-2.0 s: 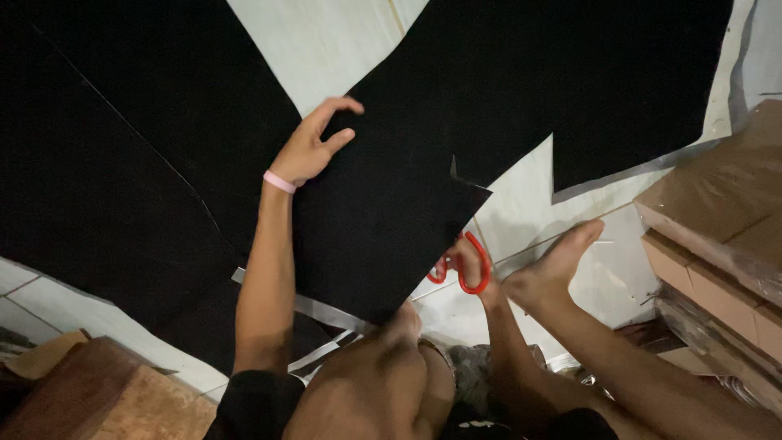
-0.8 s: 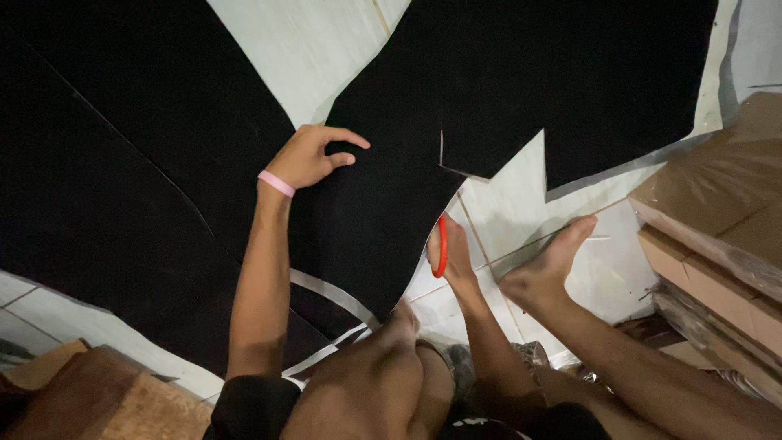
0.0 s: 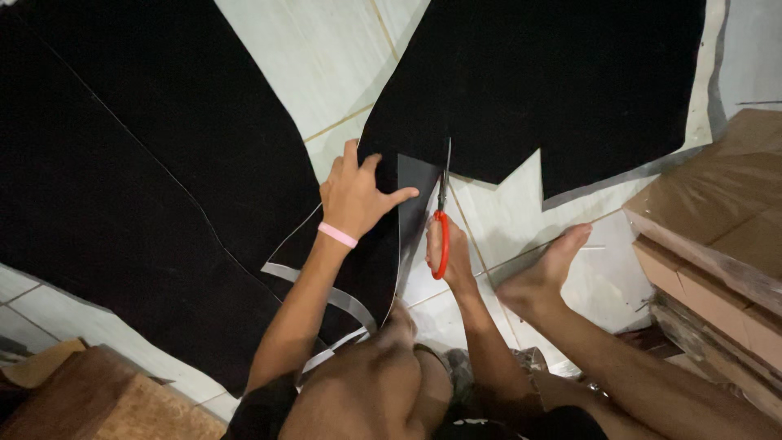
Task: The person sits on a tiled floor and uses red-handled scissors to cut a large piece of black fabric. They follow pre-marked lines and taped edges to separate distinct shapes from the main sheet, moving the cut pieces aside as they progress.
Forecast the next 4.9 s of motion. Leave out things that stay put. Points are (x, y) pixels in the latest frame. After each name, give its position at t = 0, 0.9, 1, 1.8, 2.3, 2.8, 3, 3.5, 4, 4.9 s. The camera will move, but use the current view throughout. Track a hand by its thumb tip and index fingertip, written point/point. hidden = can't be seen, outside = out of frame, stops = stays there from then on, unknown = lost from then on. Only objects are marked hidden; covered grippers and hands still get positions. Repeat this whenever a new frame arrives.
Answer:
red-handled scissors: (441, 218) (443, 233) (443, 234) (454, 231) (456, 213) (454, 188) (454, 189) (454, 176) (442, 212) (412, 177)
large black fabric piece with narrow tape strip: (373, 202) (379, 201) (379, 201) (378, 200) (377, 201) (376, 198) (374, 198) (373, 198) (293, 167) (294, 162)
left hand: (415, 194)/(374, 159) (357, 164)/(357, 147) (356, 166)/(356, 149) (354, 170)/(357, 153) (354, 170)/(357, 152) (353, 172)/(357, 155) (353, 173)/(357, 156) (346, 180)/(354, 161) (277, 125)/(259, 94) (308, 88)/(252, 47)
right hand: (435, 219)/(429, 234) (431, 222)/(429, 227) (433, 226)/(428, 225) (441, 226)/(438, 226) (446, 209)/(444, 217) (450, 195)/(445, 204) (441, 199)/(441, 198) (444, 184)/(457, 197) (444, 221)/(449, 236) (408, 184)/(406, 199)

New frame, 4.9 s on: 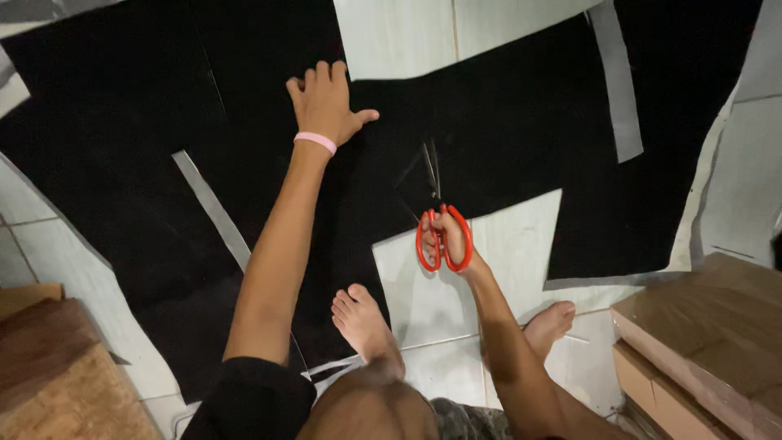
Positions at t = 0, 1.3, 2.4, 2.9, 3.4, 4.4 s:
red-handled scissors: (440, 213) (438, 193) (455, 203) (416, 230) (432, 222) (453, 210)
large black fabric piece with narrow tape strip: (342, 171) (351, 186) (349, 196) (310, 191) (310, 191) (318, 175)
left hand: (373, 115)/(339, 70) (361, 123)/(354, 115) (362, 124)/(354, 121) (382, 213)/(371, 193) (376, 248)/(345, 242) (340, 224)/(320, 206)
right hand: (435, 218)/(429, 231) (429, 192)/(423, 202) (451, 207)/(449, 223) (408, 228)/(404, 239) (429, 223)/(422, 230) (454, 209)/(433, 215)

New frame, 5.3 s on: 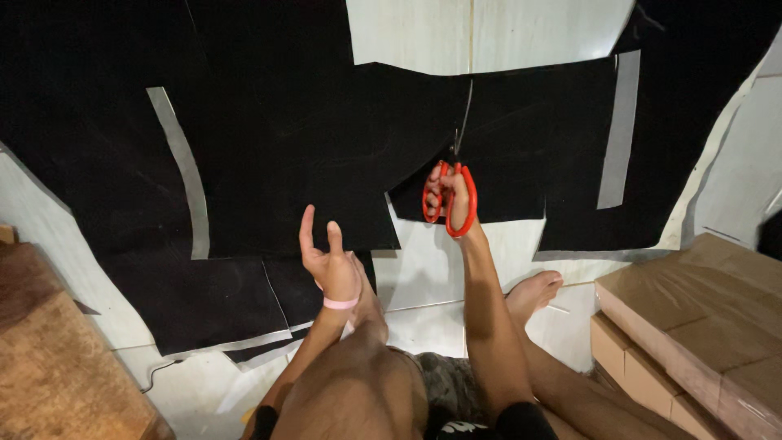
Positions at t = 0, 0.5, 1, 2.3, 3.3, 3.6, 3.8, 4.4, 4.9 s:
red-handled scissors: (453, 171) (456, 175) (459, 185) (448, 219) (449, 223) (451, 223) (454, 225) (464, 215) (467, 200)
large black fabric piece with narrow tape strip: (312, 165) (304, 164) (301, 168) (336, 171) (337, 156) (342, 153) (339, 151) (342, 134) (341, 101)
left hand: (333, 225)/(312, 208) (328, 227)/(306, 209) (325, 229)/(304, 211) (333, 239)/(312, 223) (322, 227)/(302, 209) (322, 225)/(302, 207) (319, 223)/(299, 207) (316, 213)/(300, 192) (309, 191)/(295, 168)
right hand: (444, 177)/(438, 179) (442, 179)/(450, 189) (449, 193)/(455, 200) (436, 217)/(435, 228) (441, 232)/(437, 239) (445, 231)/(441, 244) (449, 232)/(448, 247) (459, 219)/(460, 239) (465, 207)/(466, 230)

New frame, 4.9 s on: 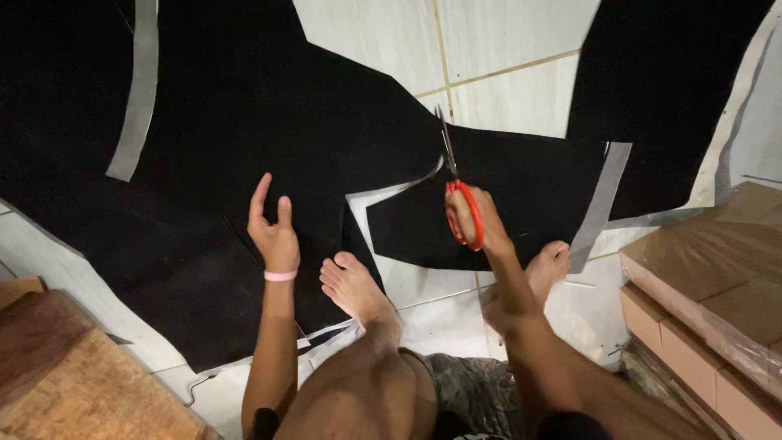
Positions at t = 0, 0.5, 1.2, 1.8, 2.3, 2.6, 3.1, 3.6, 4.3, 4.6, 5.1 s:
red-handled scissors: (457, 187) (529, 165) (667, 173) (605, 193) (562, 180) (543, 189) (525, 166) (529, 189) (499, 178) (501, 176) (505, 180)
large black fabric piece with narrow tape strip: (269, 116) (249, 65) (214, 57) stops
small black fabric piece with wide tape strip: hidden (491, 204) (508, 174) (395, 59) (395, 59) (397, 58) (391, 144) (379, 178) (393, 168) stops
left hand: (287, 198)/(270, 176) (289, 155)/(263, 130) (422, 193)/(418, 183) (420, 197)/(428, 185) (333, 97)/(292, 86) (340, 104)/(331, 104) (413, 151)/(402, 115) (458, 72)/(438, 70) (461, 52)/(449, 63) stops
right hand: (455, 195)/(458, 219) (510, 166)/(512, 189) (641, 177)/(653, 190) (588, 193)/(584, 205) (551, 172)/(534, 192) (533, 179)/(517, 184) (513, 164)/(504, 163) (518, 187)/(502, 203) (488, 179)/(486, 192) (489, 173)/(486, 189) (494, 177)/(492, 201)

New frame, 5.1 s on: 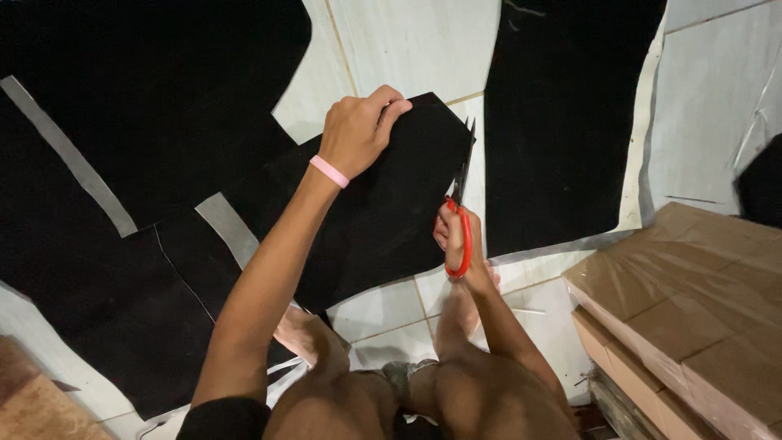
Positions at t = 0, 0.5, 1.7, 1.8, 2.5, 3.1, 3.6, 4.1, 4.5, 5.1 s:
red-handled scissors: (457, 209) (463, 214) (467, 228) (463, 220) (486, 123) (463, 206) (457, 204) (456, 206) (460, 209) (467, 221)
small black fabric piece with wide tape strip: (352, 204) (349, 207) (368, 44) (359, 41) (359, 39) (324, 88) (323, 86) (320, 89) (320, 89) (310, 96)
left hand: (407, 102)/(398, 109) (411, 109)/(399, 112) (379, 99)/(336, 103) (384, 98)/(330, 101) (405, 129)/(403, 105) (426, 173)/(399, 140) (429, 174)/(402, 141) (429, 176)/(403, 142) (429, 177)/(403, 144) (415, 197)/(393, 165)
right hand: (446, 207)/(446, 229) (457, 216)/(457, 237) (459, 225)/(455, 241) (456, 218)/(450, 237) (461, 133)/(470, 143) (450, 206)/(440, 208) (444, 208)/(436, 207) (445, 208)/(435, 211) (452, 210)/(452, 231) (462, 220)/(462, 235)

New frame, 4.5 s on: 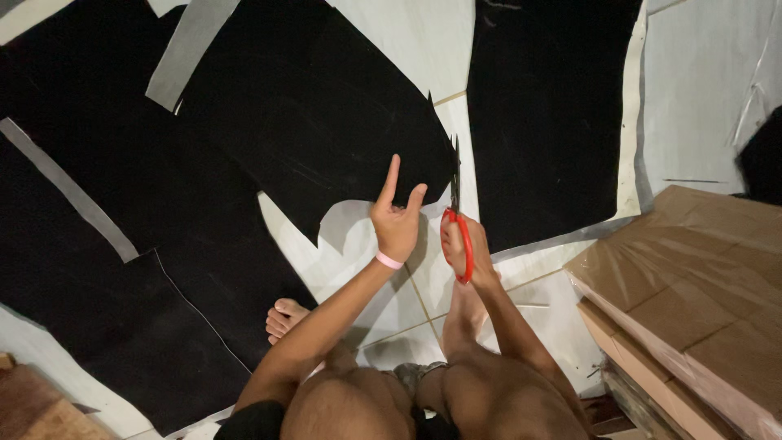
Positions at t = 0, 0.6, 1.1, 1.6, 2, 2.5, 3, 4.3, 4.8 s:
red-handled scissors: (457, 218) (466, 228) (505, 222) (491, 227) (472, 230) (478, 223) (470, 228) (445, 254) (420, 249)
small black fabric piece with wide tape strip: (308, 104) (299, 110) (366, 139) (306, 119) (306, 119) (291, 88) (380, 119) (384, 124) (390, 125)
left hand: (423, 188)/(396, 155) (411, 207)/(387, 176) (335, 255)/(334, 230) (174, 220)/(163, 193) (351, 219)/(308, 207) (278, 157)/(243, 147) (300, 138)/(268, 116) (361, 200)/(354, 181) (369, 204)/(368, 190)
right hand: (450, 219)/(450, 240) (460, 227)/(461, 242) (494, 220)/(491, 235) (478, 227)/(481, 244) (465, 231)/(464, 251) (469, 227)/(469, 245) (460, 231)/(456, 245) (438, 256)/(431, 271) (412, 253)/(411, 268)

